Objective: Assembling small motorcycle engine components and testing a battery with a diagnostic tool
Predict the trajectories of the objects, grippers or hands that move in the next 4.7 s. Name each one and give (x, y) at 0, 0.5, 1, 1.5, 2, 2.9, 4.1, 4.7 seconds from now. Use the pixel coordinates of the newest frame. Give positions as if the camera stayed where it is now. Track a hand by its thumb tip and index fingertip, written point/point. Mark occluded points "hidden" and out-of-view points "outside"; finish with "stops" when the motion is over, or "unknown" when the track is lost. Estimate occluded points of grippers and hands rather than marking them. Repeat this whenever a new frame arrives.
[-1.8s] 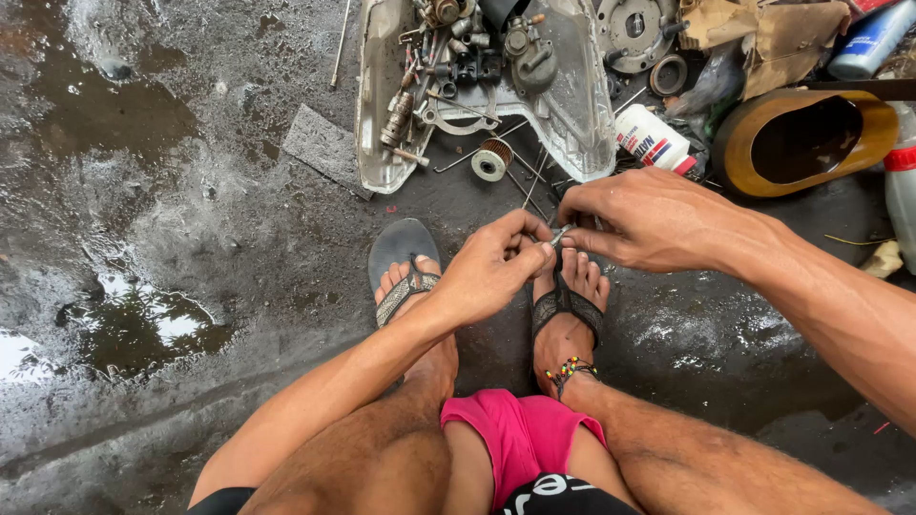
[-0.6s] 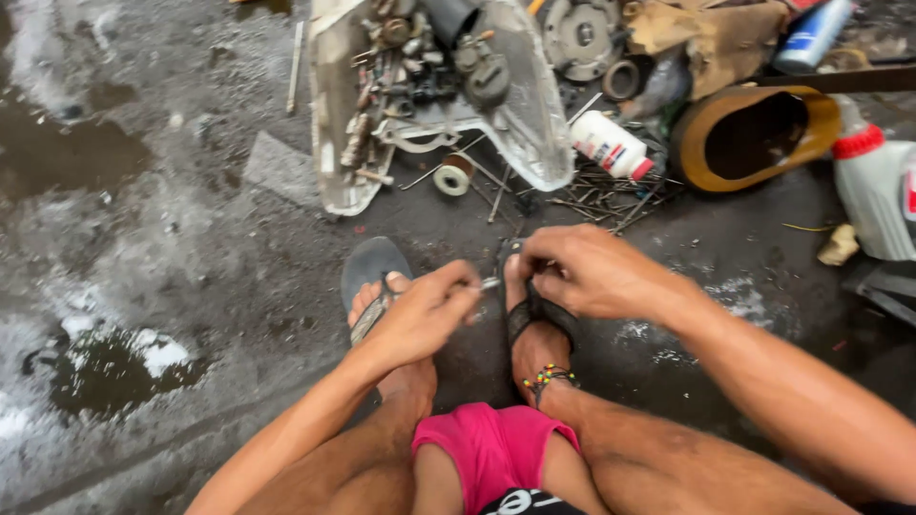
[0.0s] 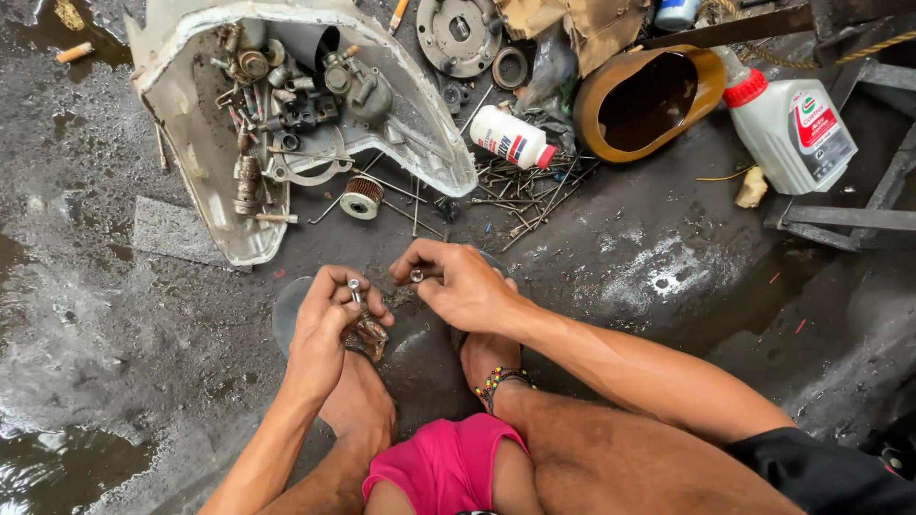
small silver bolt: (355, 292) (363, 291) (375, 303) (378, 300) (385, 297) (389, 298) (377, 286) (387, 299)
small metal nut: (417, 275) (405, 295) (392, 296) hidden hidden hidden (394, 284) (402, 294)
left hand: (358, 303)/(366, 286) (378, 296)/(386, 284) (398, 305)/(398, 303) (388, 302)/(396, 305) (385, 294)/(395, 310) (379, 292)/(393, 304) (379, 298)/(378, 273) (371, 289)/(379, 308)
right hand: (415, 284)/(395, 277) (414, 297)/(396, 294) (401, 294)/(395, 287) (398, 308)/(383, 297) (394, 305)/(379, 290) (389, 307)/(388, 294) (391, 298)/(386, 276) (386, 307)/(380, 295)

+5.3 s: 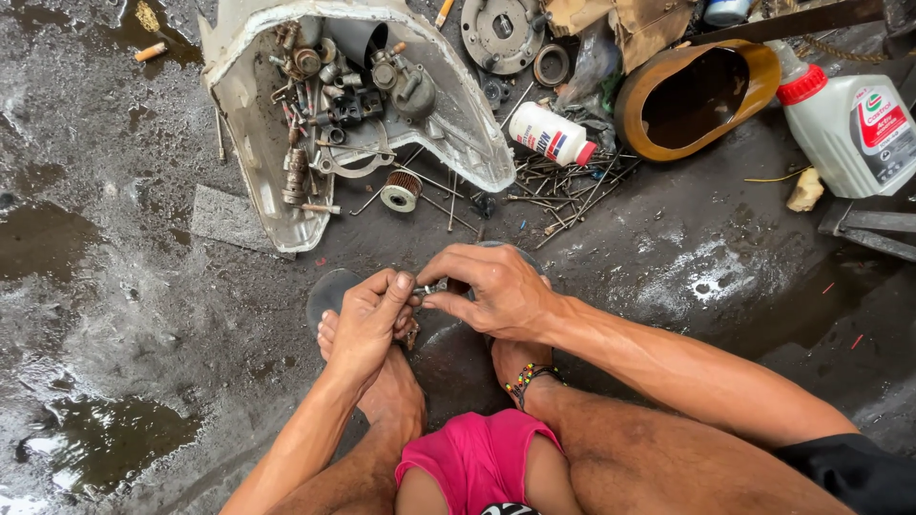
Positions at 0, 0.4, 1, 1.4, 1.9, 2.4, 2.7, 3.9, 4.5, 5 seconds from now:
right hand: (421, 298)/(416, 282) (423, 296)/(423, 278) (422, 294)/(423, 277) (425, 290)/(427, 271) (426, 298)/(439, 289) (426, 294)/(441, 287) (424, 297)/(440, 288) (425, 298)/(434, 278) (429, 291)/(437, 276) (429, 282)/(441, 290)

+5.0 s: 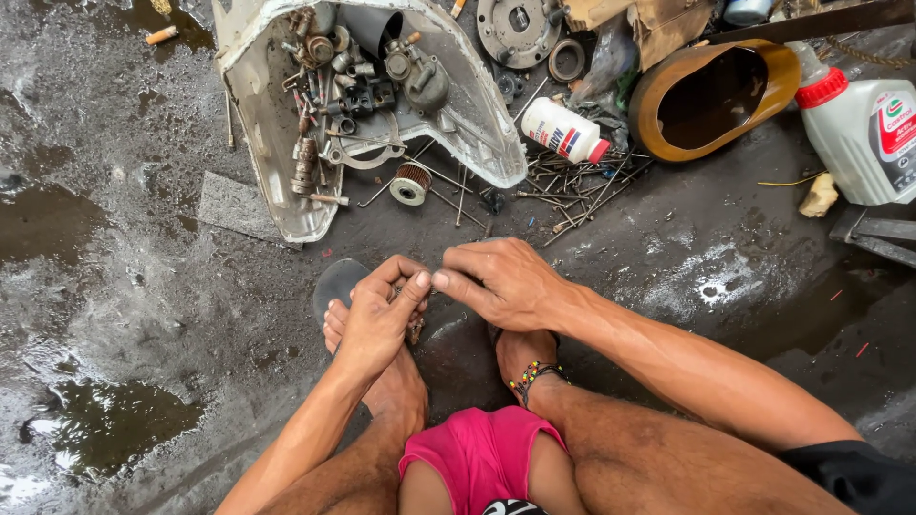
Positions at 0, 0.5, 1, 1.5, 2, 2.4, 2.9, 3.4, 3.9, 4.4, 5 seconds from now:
small silver bolt: (432, 278) (431, 280) (432, 278) (433, 276) (429, 273) (401, 301) (396, 304) hidden hidden hidden hidden
small metal nut: (437, 277) (436, 279) (436, 277) (437, 276) (430, 270) (401, 298) (396, 301) hidden hidden hidden hidden
left hand: (426, 273)/(431, 288) (420, 269)/(426, 291) (425, 275)/(434, 295) (421, 276)/(430, 281) (428, 282)/(436, 262) (400, 309)/(416, 289) (399, 312)/(412, 289) (411, 304)/(379, 275) (381, 297)/(398, 305) (395, 329)/(405, 313) (397, 331)/(392, 294)
right hand: (438, 277)/(449, 285) (435, 289)/(446, 287) (433, 288)/(456, 295) (440, 289)/(446, 281) (449, 288)/(474, 295) (468, 307)/(490, 302) (465, 286)/(484, 295) (470, 278)/(492, 294) (480, 266)/(477, 281) (489, 271)/(453, 263) (487, 269)/(459, 267)

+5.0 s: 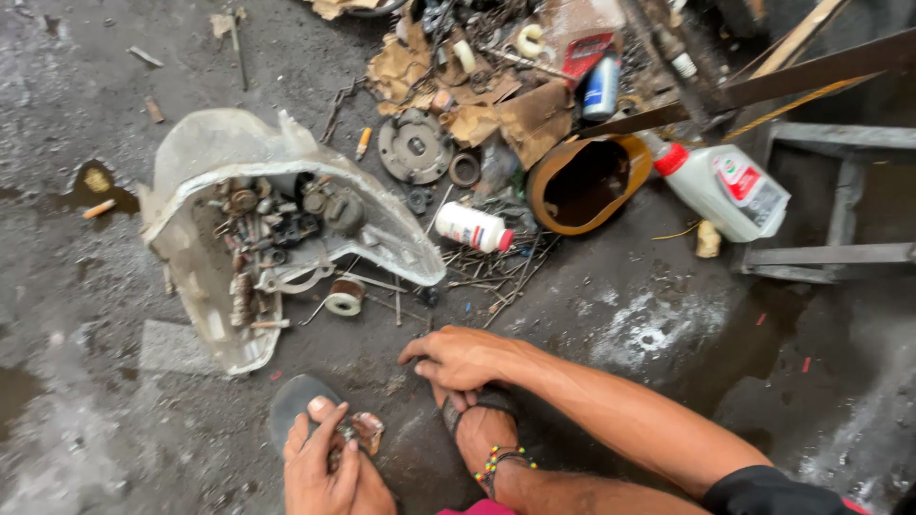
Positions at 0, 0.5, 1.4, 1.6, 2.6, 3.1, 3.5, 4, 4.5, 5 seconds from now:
small silver bolt: hidden (347, 434) (348, 436) (357, 429) (408, 436) (449, 442) (365, 385) (300, 341) (296, 329) (289, 336)
small metal nut: hidden hidden (348, 433) hidden hidden hidden hidden (299, 338) (295, 326) (288, 332)
small copper-colored metal relay with mounting tab: (441, 100) (441, 100) (441, 100) (441, 100) (441, 100) (441, 100) (441, 100) (439, 103) (438, 107) (405, 182)
left hand: (352, 445)/(343, 408) (349, 447)/(343, 410) (351, 449)/(349, 415) (355, 434)/(373, 426) (428, 438)/(456, 397) (438, 442)/(475, 407) (307, 338)/(312, 323) (307, 351)/(302, 322) (304, 340)/(298, 308) (300, 346)/(286, 319)
right hand: (423, 370)/(400, 371) (425, 371)/(390, 376) (421, 374)/(406, 370) (420, 372)/(410, 369) outside/(286, 478) (369, 388)/(393, 382) (432, 194)/(437, 192) (450, 144)/(435, 127) (426, 148)/(431, 128) (415, 203)/(431, 190)

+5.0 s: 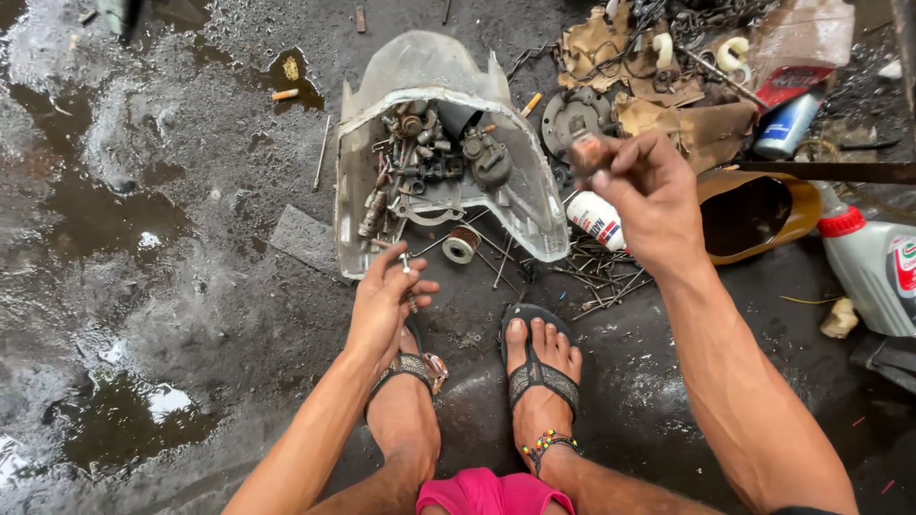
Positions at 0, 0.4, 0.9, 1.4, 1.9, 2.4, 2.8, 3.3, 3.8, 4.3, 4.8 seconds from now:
small silver bolt: (405, 262) (413, 253) (406, 259) (402, 256) (404, 261) (417, 274) (430, 287) (457, 309) (469, 319) stops
small metal nut: (405, 257) (413, 246) (404, 253) (401, 250) (404, 255) (417, 270) (430, 282) (461, 312) stops
small copper-colored metal relay with mounting tab: (588, 153) (564, 216) (541, 222) (550, 226) (571, 235) (566, 227) (548, 239) (530, 318) hidden hidden hidden
left hand: (414, 274)/(405, 246) (420, 266)/(412, 232) (412, 271)/(408, 239) (409, 267)/(403, 235) (411, 274)/(407, 240) (419, 286)/(423, 261) (432, 285)/(435, 273) (455, 300)/(447, 291) (460, 304)/(458, 300) (465, 309)/(468, 297) (456, 319)/(464, 305)
right hand: (591, 177)/(614, 169) (575, 240)/(617, 217) (580, 249)/(557, 189) (580, 239)/(546, 208) (582, 252)/(561, 205) (578, 239)/(561, 194) (562, 252)/(543, 207) (510, 279)/(499, 306) (479, 317)/(481, 331) (478, 308)/(482, 331) (475, 319)/(472, 321)

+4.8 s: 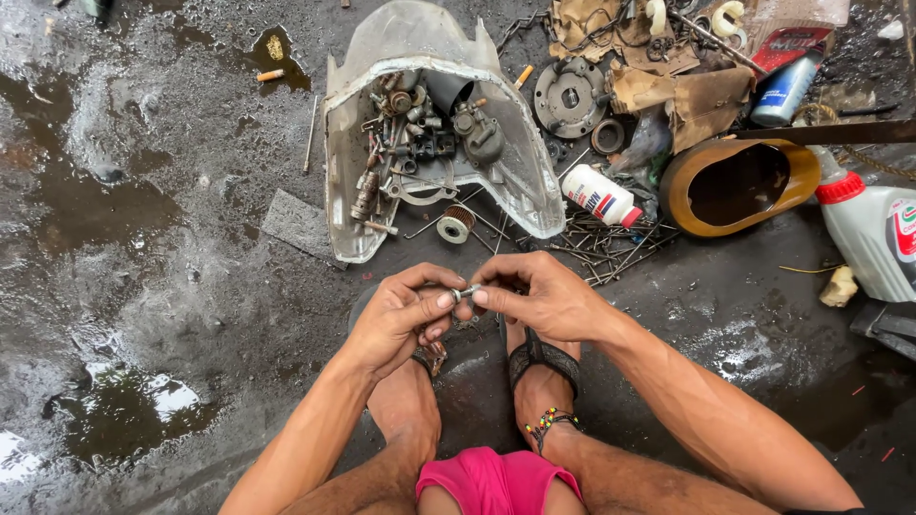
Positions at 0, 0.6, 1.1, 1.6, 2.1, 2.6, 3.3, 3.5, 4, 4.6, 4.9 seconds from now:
small silver bolt: (467, 292) (467, 302) (472, 310) (478, 305) (468, 298) (469, 288) (466, 284) (465, 285) (463, 283) (459, 282) (453, 281)
small metal nut: (458, 295) (460, 305) (466, 312) (468, 309) (461, 303) (460, 292) hidden hidden hidden hidden hidden
small copper-colored metal relay with mounting tab: hidden hidden hidden hidden hidden (506, 244) (494, 236) (495, 231) (501, 231) (495, 243) (476, 275)
left hand: (453, 296)/(460, 282) (457, 305)/(464, 291) (462, 311)/(469, 299) (463, 309)/(471, 298) (461, 301)/(465, 290) (458, 290)/(463, 280) (454, 284)/(464, 276) (455, 285)/(463, 276) (451, 283)/(460, 275) stops
right hand: (472, 295)/(469, 297) (475, 291)/(476, 311) (478, 309)/(479, 306) (479, 315)/(477, 300) (477, 287)/(474, 287) (514, 267)/(498, 220) (501, 249)/(490, 214) (519, 229)/(496, 204) (527, 230)/(497, 210) (515, 241)/(492, 222) (483, 286)/(472, 257)

